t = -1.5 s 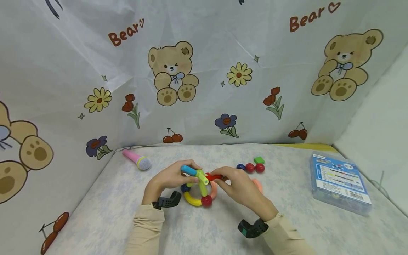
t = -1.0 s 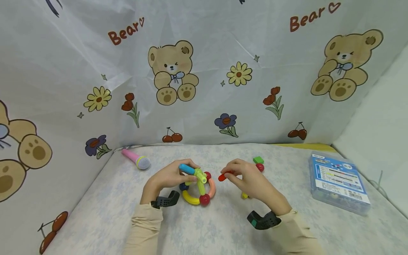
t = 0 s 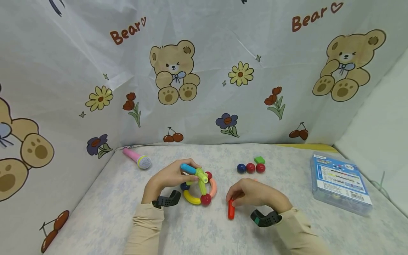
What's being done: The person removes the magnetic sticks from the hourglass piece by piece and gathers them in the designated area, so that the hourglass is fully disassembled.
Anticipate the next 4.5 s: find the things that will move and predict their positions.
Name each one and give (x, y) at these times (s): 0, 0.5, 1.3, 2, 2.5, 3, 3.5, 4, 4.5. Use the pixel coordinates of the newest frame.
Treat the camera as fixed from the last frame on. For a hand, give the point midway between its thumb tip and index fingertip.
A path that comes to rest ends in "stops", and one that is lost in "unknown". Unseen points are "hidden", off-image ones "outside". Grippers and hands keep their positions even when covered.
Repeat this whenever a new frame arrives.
blue magnetic stick: (188, 169) (188, 169) (189, 170) (194, 175) (200, 181) (208, 180) (216, 179) (232, 200) (233, 208)
light green magnetic stick: (203, 177) (203, 177) (205, 178) (207, 170) (208, 165) (206, 165) (203, 162) (204, 162) (202, 171)
green magnetic ball: (199, 172) (199, 172) (200, 173) (199, 173) (198, 174) (197, 174) (193, 170) (193, 170) (190, 175)
light green magnetic stick: (190, 182) (190, 182) (191, 183) (194, 189) (198, 191) (195, 189) (190, 184) (189, 184) (184, 184)
light green magnetic stick: (203, 188) (203, 188) (204, 187) hidden hidden hidden (202, 177) (202, 178) (198, 185)
left hand: (202, 176) (202, 176) (203, 177) (208, 180) (205, 182) (203, 179) (199, 174) (199, 176) (192, 182)
right hand: (233, 206) (232, 206) (209, 182) (202, 183) (202, 186) (211, 179) (217, 176) (237, 195) (238, 204)

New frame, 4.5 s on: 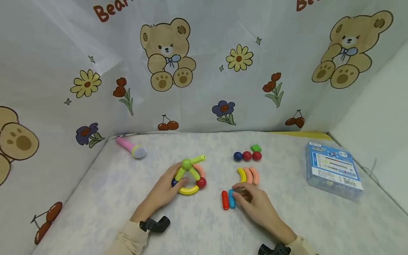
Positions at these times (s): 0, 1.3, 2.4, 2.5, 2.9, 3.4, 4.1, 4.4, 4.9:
light green magnetic stick: (198, 159) (199, 162) (195, 165) (195, 165) (201, 166) (223, 173) (238, 198) stops
right hand: (235, 192) (235, 190) (196, 167) (196, 167) (202, 165) (224, 174) (240, 198) stops

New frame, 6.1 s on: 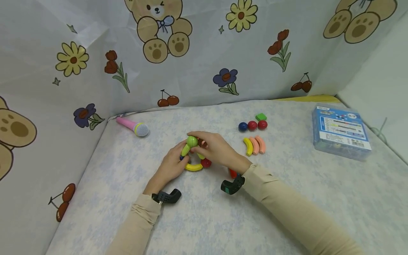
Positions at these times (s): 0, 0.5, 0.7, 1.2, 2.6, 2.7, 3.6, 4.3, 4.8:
green magnetic ball: (192, 141) (192, 142) (192, 142) (192, 143) (193, 143) (193, 142) (192, 142) (211, 133) (239, 144)
right hand: (192, 143) (192, 143) (193, 144) (193, 143) (193, 144) (193, 144) (193, 143) (211, 134) (241, 145)

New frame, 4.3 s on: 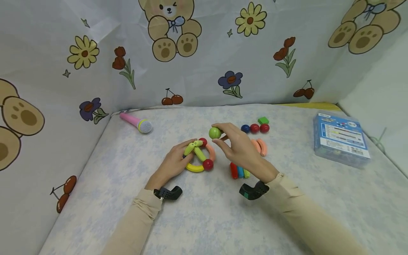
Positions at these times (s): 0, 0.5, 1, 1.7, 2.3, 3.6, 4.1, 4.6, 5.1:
green magnetic ball: (215, 133) (242, 145) (255, 156) (251, 169) (258, 141) (233, 129) (233, 130) (224, 131) (225, 131)
light green magnetic stick: (199, 143) (199, 143) (199, 143) (199, 143) (199, 143) (200, 146) (204, 147) (206, 149) (210, 152)
light green magnetic stick: (189, 149) (189, 149) (189, 149) (189, 149) (188, 149) (190, 151) (193, 151) (194, 151) (197, 154)
light green magnetic stick: (200, 154) (200, 154) (200, 154) (200, 154) (200, 154) (202, 156) (204, 159) (204, 160) (206, 164)
ring of curved magnetic sticks and balls: (200, 158) (199, 158) (199, 158) (199, 158) (199, 158) (200, 159) (202, 161) (203, 162) (205, 166)
left hand: (198, 146) (199, 146) (198, 147) (198, 146) (198, 147) (198, 151) (201, 156) (199, 156) (203, 156)
right hand: (216, 134) (244, 146) (259, 156) (255, 168) (259, 142) (239, 127) (238, 130) (226, 131) (212, 152)

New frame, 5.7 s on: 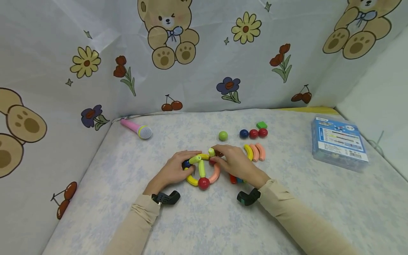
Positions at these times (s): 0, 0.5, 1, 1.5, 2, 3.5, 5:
light green magnetic stick: (212, 152) (236, 155) (257, 171) (251, 174) (250, 175) hidden (250, 174)
light green magnetic stick: (195, 159) (193, 156) (196, 155) (200, 157) (202, 160) (238, 166) (256, 174)
ring of curved magnetic sticks and balls: (201, 171) (199, 168) (202, 169) (206, 171) (208, 176) (204, 177) (204, 176)
right hand: (213, 156) (236, 156) (257, 171) (254, 175) (252, 175) (238, 164) (258, 175)

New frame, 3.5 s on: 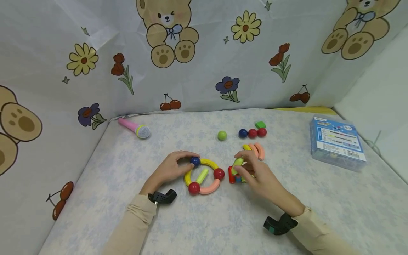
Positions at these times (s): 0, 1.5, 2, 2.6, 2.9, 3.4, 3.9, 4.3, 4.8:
light green magnetic stick: (237, 166) (255, 174) stops
light green magnetic stick: (203, 176) (203, 176) (203, 176) (202, 175) (205, 173) (216, 173) (261, 168) (261, 175) (261, 175)
right hand: (237, 164) (257, 175) (236, 170) (202, 176) (202, 176) (221, 173) (262, 164) stops

